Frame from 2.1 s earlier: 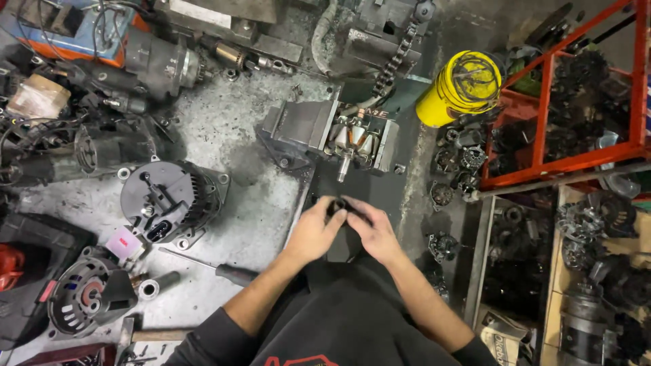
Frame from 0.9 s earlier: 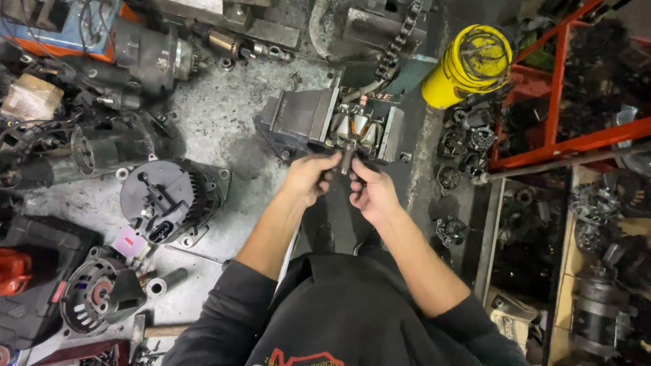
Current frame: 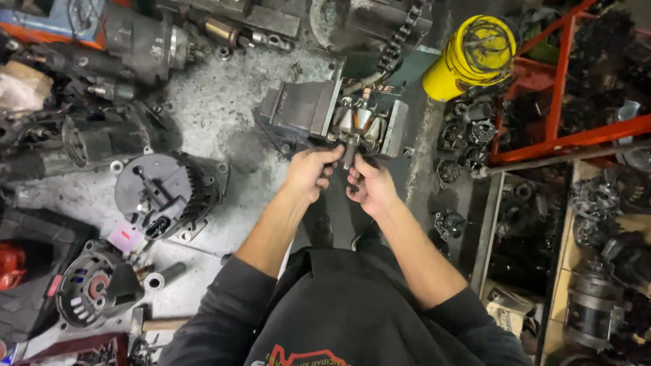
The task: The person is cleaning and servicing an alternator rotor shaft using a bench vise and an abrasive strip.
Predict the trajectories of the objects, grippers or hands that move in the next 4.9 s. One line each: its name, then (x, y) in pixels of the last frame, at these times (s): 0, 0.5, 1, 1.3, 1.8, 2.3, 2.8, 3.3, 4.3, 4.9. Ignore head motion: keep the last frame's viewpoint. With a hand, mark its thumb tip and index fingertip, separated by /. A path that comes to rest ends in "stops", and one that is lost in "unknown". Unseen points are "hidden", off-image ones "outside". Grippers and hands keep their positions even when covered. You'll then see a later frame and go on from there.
dark abrasive strip: (350, 155) (349, 154) (348, 158) (348, 153) (348, 157) (344, 161) (331, 159) (360, 160) (350, 149) (344, 151)
left hand: (341, 147)/(333, 156) (341, 145)/(333, 154) (340, 148)/(332, 158) (339, 146)/(333, 154) (336, 152)/(335, 159) (335, 151)/(331, 161) (323, 158)/(320, 163) (344, 155)/(342, 159) (340, 145)/(333, 155) (338, 144)/(331, 150)
right hand: (356, 153)/(356, 163) (351, 154)/(347, 156) (338, 173)/(337, 162) (332, 181)/(336, 163) (327, 187)/(329, 164) (322, 189)/(324, 165) (321, 192)/(327, 164) (357, 170)/(355, 172) (355, 156)/(356, 161) (353, 151)/(358, 159)

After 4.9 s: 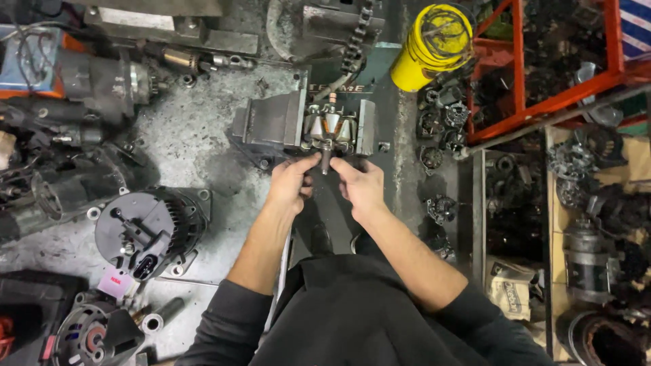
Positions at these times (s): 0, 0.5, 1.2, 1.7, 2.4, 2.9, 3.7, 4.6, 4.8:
dark abrasive strip: (325, 161) (319, 171) (325, 166) (328, 164) (329, 160) (323, 154) (321, 152) (304, 147) (320, 142)
left hand: (319, 154)/(313, 161) (317, 153)/(313, 164) (319, 156)/(312, 168) (317, 157)/(313, 169) (336, 163)/(329, 153) (333, 160)/(314, 150) (329, 146)/(319, 150) (312, 146)/(299, 152) (325, 148)/(311, 144)
right hand: (335, 160)/(341, 167) (327, 160)/(323, 164) (327, 166)/(326, 172) (313, 181)/(313, 176) (347, 149)/(319, 160) (395, 201)/(374, 207) (421, 186)/(416, 194) (449, 176)/(442, 184) (462, 175)/(456, 182)

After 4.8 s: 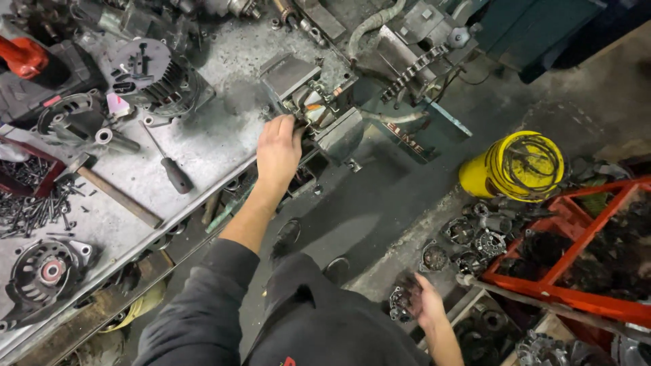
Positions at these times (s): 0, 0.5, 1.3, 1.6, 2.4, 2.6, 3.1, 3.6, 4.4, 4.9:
dark abrasive strip: (298, 124) (295, 123) (299, 116) (300, 113) (307, 128) (305, 132) (301, 141) (298, 141) (297, 141) (305, 146)
left hand: (298, 131)/(291, 120) (294, 127)/(290, 119) (298, 106)/(299, 125) (300, 105)/(301, 122) (307, 133)/(299, 137) (311, 135)/(304, 143) (306, 132)/(307, 146) (303, 133)/(301, 144) (293, 152)/(299, 122) (298, 136)/(299, 127)
right hand: (416, 274)/(407, 276) (422, 276)/(414, 277) (420, 279)/(411, 281) (419, 277)/(410, 279) (390, 260)/(381, 262) (378, 257)/(371, 258) (307, 178)/(316, 179) (297, 143)/(302, 147) (307, 140)/(312, 136) (313, 155)/(311, 148)

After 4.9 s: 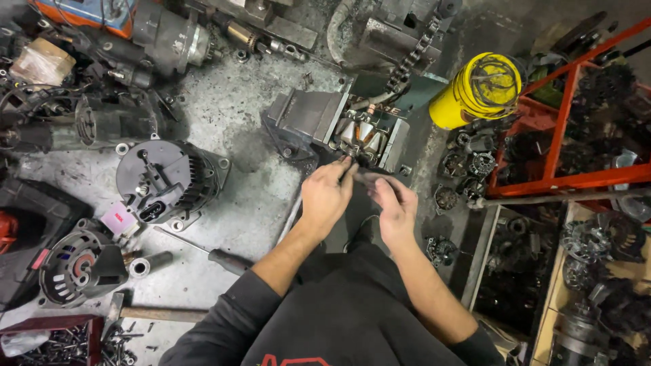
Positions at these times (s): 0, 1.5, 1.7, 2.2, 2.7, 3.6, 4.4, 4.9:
dark abrasive strip: (364, 176) (330, 164) (330, 161) (352, 158) (328, 156) (338, 163) (335, 154) (328, 153)
left hand: (352, 170)/(348, 160) (327, 155)/(330, 156) (333, 152)/(330, 161) (355, 159)/(342, 149) (322, 151)/(321, 165) (340, 170)/(330, 171) (339, 170)/(330, 171) (331, 165)/(325, 163)
right hand: (380, 180)/(368, 174) (396, 194)/(389, 198) (412, 187)/(405, 193) (431, 183)/(424, 188) (419, 184)/(415, 187) (431, 176)/(426, 178) (422, 180)/(418, 182) (423, 181)/(419, 184)

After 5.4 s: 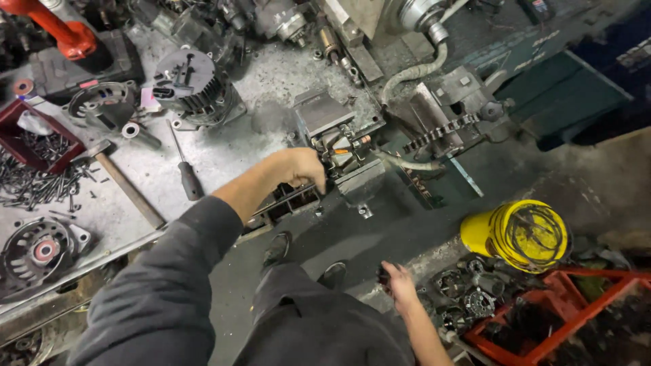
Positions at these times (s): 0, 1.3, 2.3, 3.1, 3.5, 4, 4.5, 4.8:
dark abrasive strip: (321, 165) (318, 159) (323, 160) (320, 161) (318, 161) (327, 169) (300, 202) (304, 189)
left hand: (319, 182)/(312, 178) (325, 167)/(321, 166) (320, 152)/(315, 168) (322, 170)/(312, 165) (321, 166)/(308, 167) (327, 158)/(329, 178) (298, 187)/(297, 199) (295, 174)/(297, 180)
right hand: (385, 263)/(382, 266) (393, 278)/(389, 280) (395, 278)/(391, 277) (377, 279)/(374, 280) (345, 269)/(340, 269) (329, 281)/(325, 280) (305, 210)/(311, 201) (314, 192)/(314, 192)

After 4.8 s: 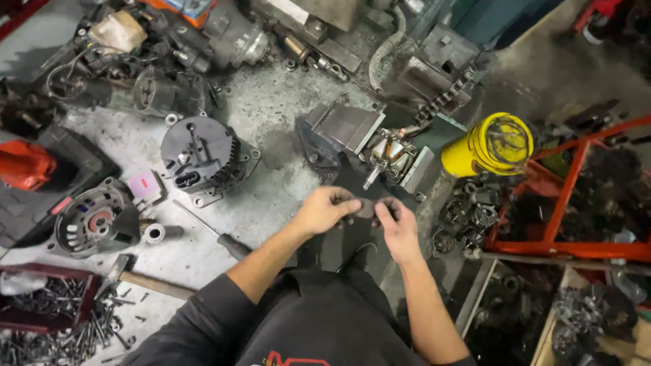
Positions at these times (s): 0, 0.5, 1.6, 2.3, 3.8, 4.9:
dark abrasive strip: (367, 208) (367, 184) (368, 183) (368, 182) (368, 185) (367, 190)
left hand: (357, 200)/(357, 204) (363, 174)/(361, 178) (365, 171)/(358, 179) (361, 172)/(353, 180) (359, 177)/(355, 169) (362, 179)/(356, 175)
right hand: (376, 206)/(373, 206) (375, 189)/(376, 190) (377, 187)/(376, 191) (375, 187)/(375, 192) (375, 195)/(383, 192) (375, 193)/(377, 191)

